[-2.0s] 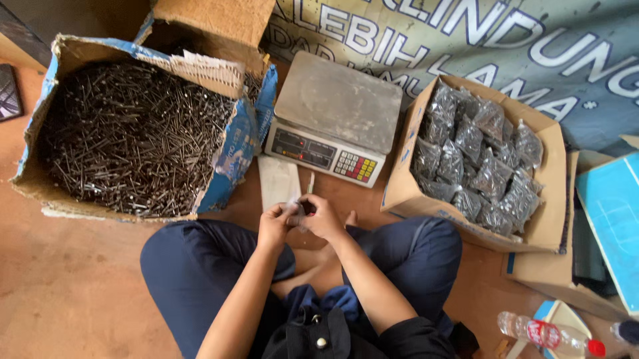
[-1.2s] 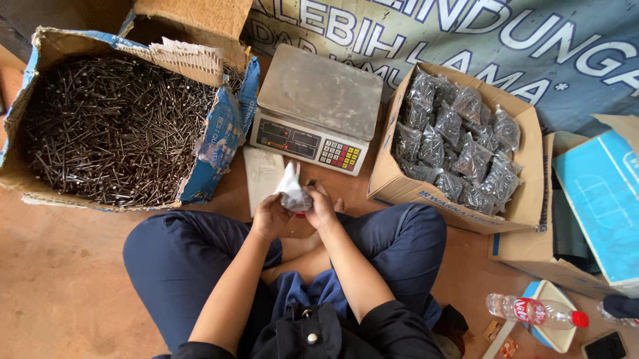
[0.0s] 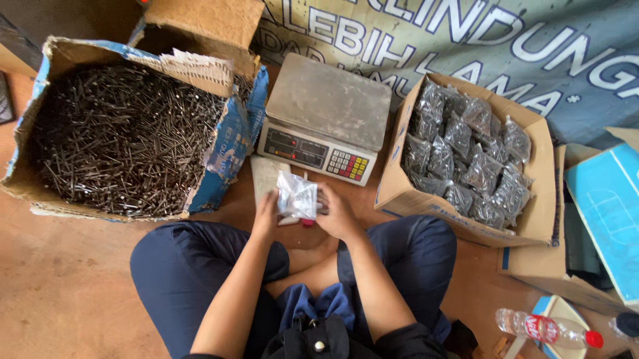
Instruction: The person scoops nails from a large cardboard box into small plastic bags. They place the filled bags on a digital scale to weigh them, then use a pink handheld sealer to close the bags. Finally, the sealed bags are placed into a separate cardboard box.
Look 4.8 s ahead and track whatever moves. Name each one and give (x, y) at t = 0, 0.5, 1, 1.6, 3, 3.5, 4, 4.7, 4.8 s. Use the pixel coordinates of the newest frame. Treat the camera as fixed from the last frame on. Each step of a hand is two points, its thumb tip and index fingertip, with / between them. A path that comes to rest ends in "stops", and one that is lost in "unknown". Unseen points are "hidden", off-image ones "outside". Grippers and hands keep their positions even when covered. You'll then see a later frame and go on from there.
small clear plastic bag: (297, 196) (235, 190) (111, 121) (113, 122) (116, 131) (163, 128) stops
handful of metal nails: hidden hidden hidden hidden hidden (124, 92) (129, 99) (142, 103) (143, 105)
left hand: (281, 185)/(277, 185) (246, 209)/(253, 200) (102, 132)/(102, 128) (109, 132)/(105, 127) (110, 139)/(105, 132) (170, 141)/(170, 134) (170, 140)/(173, 135) (172, 144)/(176, 141) (172, 144)/(176, 140)
right hand: (310, 216)/(307, 186) (263, 194)/(229, 179) (173, 161)/(155, 135) (179, 160)/(158, 146) (191, 140)/(174, 138) (137, 98)/(125, 91) (135, 105)/(127, 96) (142, 111)/(136, 105) (144, 115)/(137, 105)

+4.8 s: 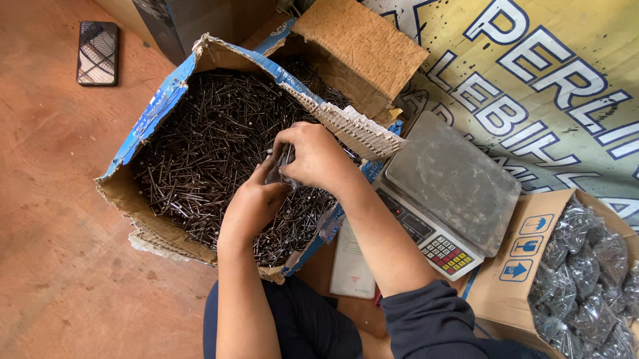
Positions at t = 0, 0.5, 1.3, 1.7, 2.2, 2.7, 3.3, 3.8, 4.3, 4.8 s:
left hand: (287, 193)/(291, 190) (286, 192)/(291, 191) (270, 190)/(275, 182) (281, 186)/(285, 181) (283, 183)/(283, 175) (278, 180)/(284, 179) (276, 189)/(282, 186) (276, 187)/(282, 186) (276, 189)/(281, 185) (271, 181)/(276, 178)
right hand: (282, 168)/(278, 154) (295, 180)/(293, 153) (311, 199)/(298, 191) (311, 201)/(302, 191) (302, 195)/(297, 190) (301, 185)/(302, 187) (288, 160)/(276, 154) (283, 161)/(271, 158) (296, 149)/(282, 145) (256, 130)/(243, 85)

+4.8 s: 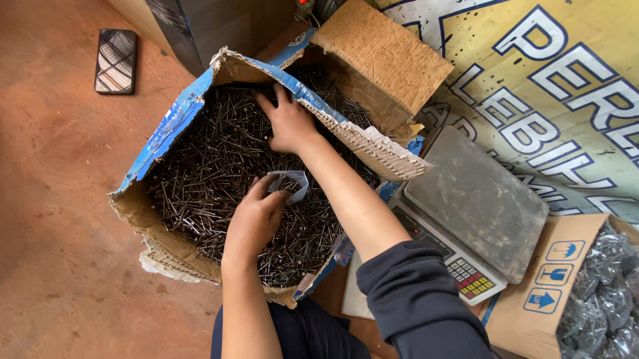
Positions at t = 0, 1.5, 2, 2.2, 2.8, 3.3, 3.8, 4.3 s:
handful of metal nails: hidden hidden hidden hidden (287, 176) (289, 186) stops
left hand: (284, 198)/(290, 195) (289, 207)/(289, 203) (287, 213)/(289, 208) stops
right hand: (270, 143)/(259, 97) (283, 140)/(269, 118) (287, 138)/(274, 131) (292, 137)/(282, 134) (300, 189)/(279, 177) (300, 191)/(285, 179) (300, 193)/(281, 183) (291, 188)/(274, 181)

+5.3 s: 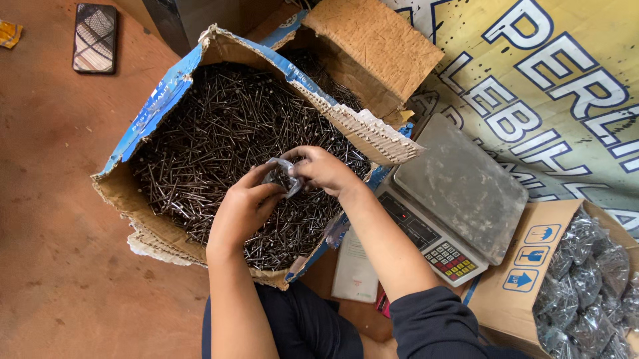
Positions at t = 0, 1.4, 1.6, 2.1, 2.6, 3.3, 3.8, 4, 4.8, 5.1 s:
small clear plastic bag: (283, 177) (280, 174) (269, 167) (268, 170) (275, 172) (283, 173) (298, 179) (294, 181) (287, 189) (286, 185)
handful of metal nails: hidden hidden hidden hidden hidden hidden (326, 168) (314, 167) (292, 171) hidden
left hand: (282, 195)/(285, 191) (268, 178)/(264, 173) (258, 168)/(251, 164) (256, 166)/(250, 164) (260, 165)/(254, 164) (267, 165)/(264, 166) (283, 168)/(280, 170) (281, 167)/(279, 169) (269, 161)/(268, 164) (270, 163)/(268, 166)
right hand: (288, 172)/(283, 159) (289, 158)/(280, 148) (297, 158)/(296, 130) (297, 198)/(286, 182) (293, 191)/(295, 190) (318, 194)/(310, 185) (330, 181)/(321, 175) (315, 178)/(304, 175) (289, 171)/(277, 170) (303, 173)/(285, 170)

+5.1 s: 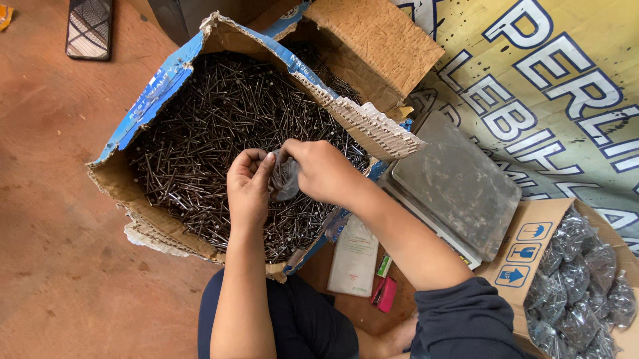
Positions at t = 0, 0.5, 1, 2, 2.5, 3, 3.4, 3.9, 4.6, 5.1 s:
small clear plastic bag: (285, 177) (286, 176) (289, 181) (278, 188) (289, 185) (282, 188) (280, 189) (276, 192) (275, 188) (278, 187)
handful of metal nails: hidden hidden hidden hidden (310, 176) (289, 180) (287, 178) (281, 188) hidden hidden
left hand: (268, 154)/(266, 157) (263, 154)/(260, 156) (290, 170)/(279, 158) (267, 214)/(279, 203) (282, 205)/(289, 203) (280, 208)/(287, 204) (280, 213)/(286, 207) (280, 213)/(282, 206) stops
right hand: (302, 165)/(284, 161) (335, 189)/(325, 187) (315, 210)/(312, 200) (320, 180)/(309, 179) (315, 181)/(302, 174) (299, 181)/(286, 175) (302, 180)/(291, 173) (281, 186)/(274, 182) (277, 166)/(267, 159) (301, 173)/(296, 182)

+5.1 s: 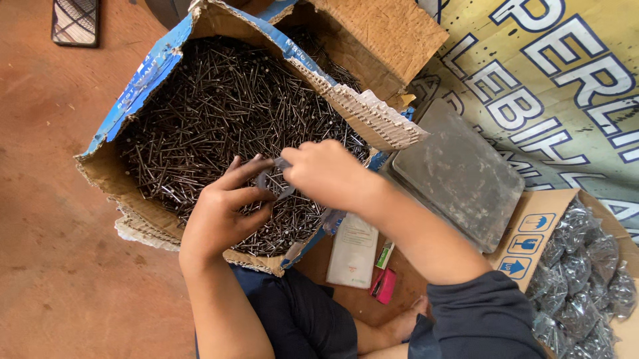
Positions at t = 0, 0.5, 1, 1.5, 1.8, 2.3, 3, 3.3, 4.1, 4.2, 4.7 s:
small clear plastic bag: (276, 181) (274, 159) (274, 157) (273, 157) (275, 160) (276, 163) (277, 164) (276, 164) (272, 171) (268, 172) (274, 170)
handful of metal nails: hidden hidden hidden hidden hidden hidden hidden (321, 163) (279, 158) hidden hidden
left hand: (273, 204)/(278, 200) (263, 172)/(269, 168) (266, 167)/(268, 165) (264, 164)/(265, 165) (269, 172)/(268, 163) (269, 174)/(272, 171) (274, 177)/(276, 175) (278, 181)/(279, 178) (279, 186)/(281, 184) (276, 185)/(278, 183) (273, 188)/(277, 186)
right hand: (299, 166)/(294, 176) (289, 230)/(266, 197) (295, 241)/(264, 209) (293, 231)/(270, 214) (294, 228)/(274, 216) (295, 222)/(280, 214) (311, 203)/(300, 198) (329, 175)/(321, 172) (278, 162)/(271, 160) (267, 168)/(263, 166) (294, 171)/(269, 176)

